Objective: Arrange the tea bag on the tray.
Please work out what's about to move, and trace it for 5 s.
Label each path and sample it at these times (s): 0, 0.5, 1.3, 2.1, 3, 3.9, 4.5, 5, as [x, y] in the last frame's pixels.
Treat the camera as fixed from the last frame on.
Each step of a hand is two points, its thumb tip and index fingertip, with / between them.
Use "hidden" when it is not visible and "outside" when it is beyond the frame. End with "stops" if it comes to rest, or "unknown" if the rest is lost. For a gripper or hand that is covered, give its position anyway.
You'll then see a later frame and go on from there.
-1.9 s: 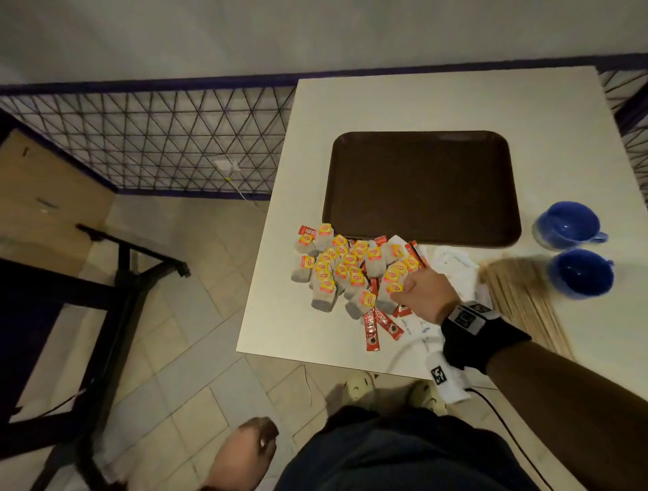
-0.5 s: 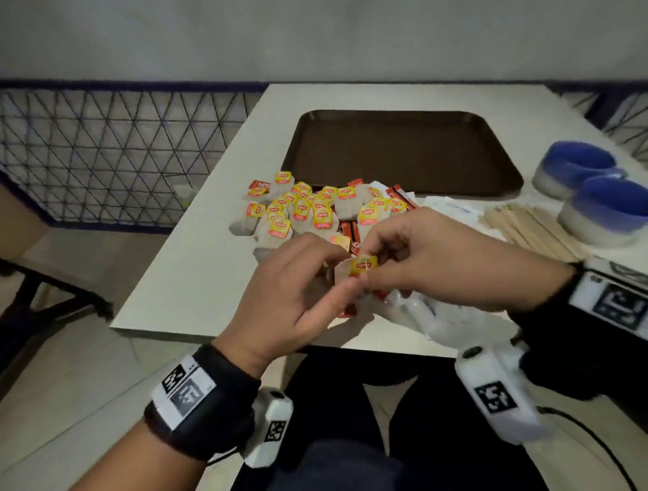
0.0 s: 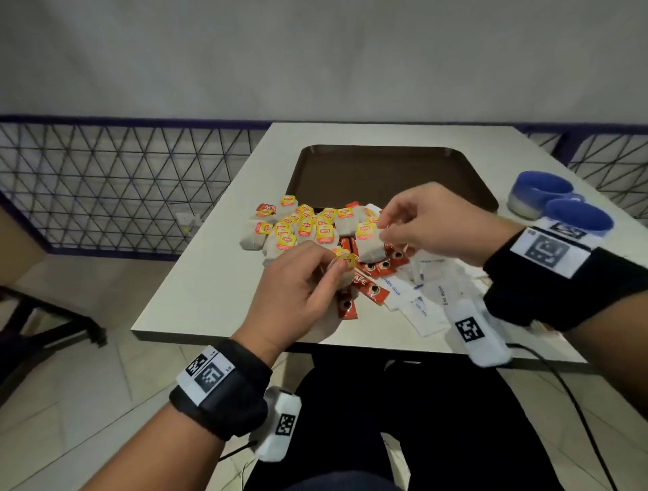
Lipton tea bag: [342, 264] [321, 254] [334, 253] [334, 245] hidden hidden hidden [304, 153]
Lipton tea bag: [369, 241] [368, 251] [336, 261] [334, 244] hidden hidden hidden hidden
left hand: [341, 261]/[335, 274] [312, 240]/[314, 253] [317, 243]/[326, 250] [321, 251]/[327, 252] unknown
right hand: [377, 235]/[378, 231] [365, 240]/[369, 236] [327, 252]/[322, 240] [324, 235]/[328, 237] unknown

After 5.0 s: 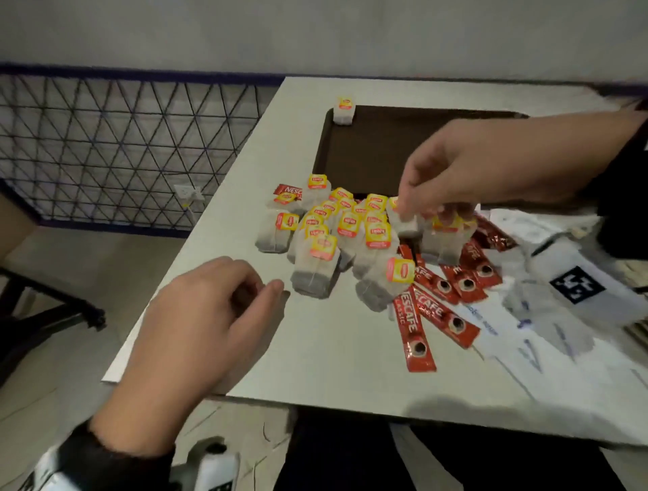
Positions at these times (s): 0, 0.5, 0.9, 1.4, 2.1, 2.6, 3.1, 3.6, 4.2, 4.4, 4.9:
Lipton tea bag: [385, 282] [382, 287] [381, 291] [379, 285] [350, 288] [341, 290] [338, 303] [339, 304] [342, 300] [342, 297] [337, 293]
left hand: [276, 287]/[256, 311] [366, 287]/[354, 299] [386, 307]/[366, 293] [380, 307]/[363, 286] [339, 284]/[351, 286] [321, 283]/[335, 298] [330, 286]/[338, 309] [337, 283]/[352, 297] [343, 288]/[353, 292] [341, 287]/[353, 290] [336, 279]/[350, 285]
right hand: [395, 210]/[409, 215] [389, 272]/[402, 277] [379, 294]/[399, 292] [383, 289]/[384, 266] [366, 284]/[363, 261] [362, 274]/[338, 255] [356, 290]/[336, 207] [347, 288]/[334, 257] [380, 210]/[380, 213] [376, 221]/[390, 231] [386, 246]/[402, 249]

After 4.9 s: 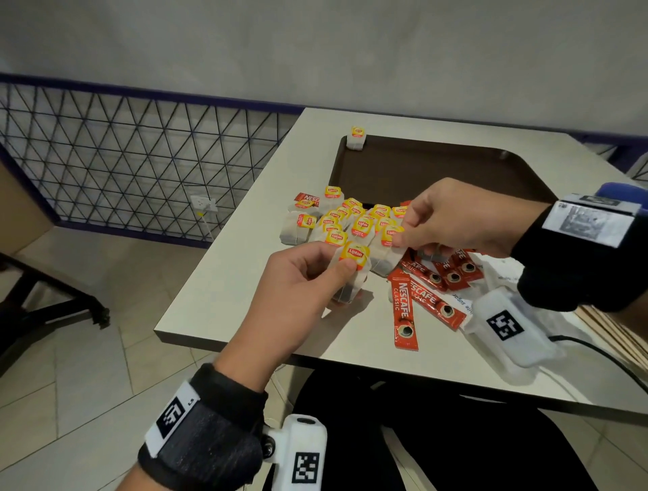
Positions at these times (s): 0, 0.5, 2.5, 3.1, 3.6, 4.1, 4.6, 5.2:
Lipton tea bag: [350, 271] [340, 258] hidden hidden hidden [353, 142] stops
Lipton tea bag: [387, 249] [391, 233] hidden hidden hidden hidden hidden hidden
pair of Lipton tea bags: hidden hidden [329, 233] [329, 233] [329, 233] [329, 233] [323, 235] [316, 239]
left hand: [350, 259]/[360, 266] [339, 251]/[353, 258] unknown
right hand: [390, 242]/[402, 246] [404, 229]/[410, 226] unknown

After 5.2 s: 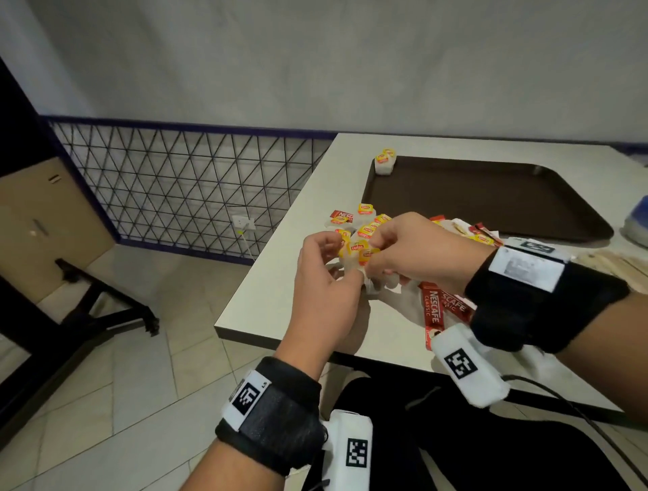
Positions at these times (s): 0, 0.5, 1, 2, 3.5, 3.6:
Lipton tea bag: [362, 262] [424, 281] [435, 290] [431, 298] stops
pair of Lipton tea bags: [351, 250] [406, 260] [406, 275] [401, 267] stops
left hand: [359, 266]/[342, 235] [417, 272]/[419, 266] [427, 294]/[429, 280] [419, 285]/[425, 279] stops
right hand: [370, 276]/[374, 272] [426, 276]/[422, 276] [434, 281]/[440, 269] [443, 292]/[449, 264] [444, 288]/[443, 276] [443, 286]/[445, 279]

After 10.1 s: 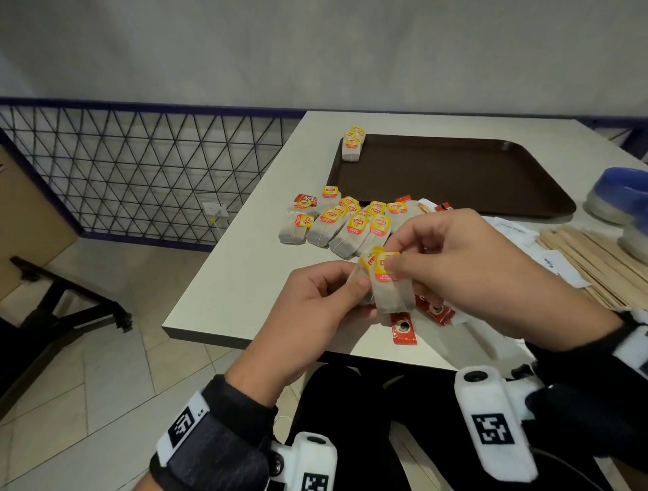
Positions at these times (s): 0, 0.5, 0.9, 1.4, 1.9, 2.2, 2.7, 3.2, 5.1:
pair of Lipton tea bags: [385, 278] [385, 281] [385, 276] [394, 280] [376, 279] [373, 281] [378, 284] [376, 284] [349, 156]
left hand: [365, 277]/[384, 285] [376, 286]/[394, 288] [360, 277]/[370, 261] [373, 291]/[373, 289] [356, 268]/[371, 266] [351, 262]/[365, 264] [355, 262]/[368, 267] [354, 265]/[370, 270] unknown
right hand: [386, 261]/[387, 265] [380, 259]/[380, 266] [391, 259]/[388, 262] [392, 259]/[393, 264] [379, 257]/[377, 263] [374, 263]/[372, 262] [389, 275]/[376, 255] [377, 270]/[371, 260] [354, 157]/[354, 151]

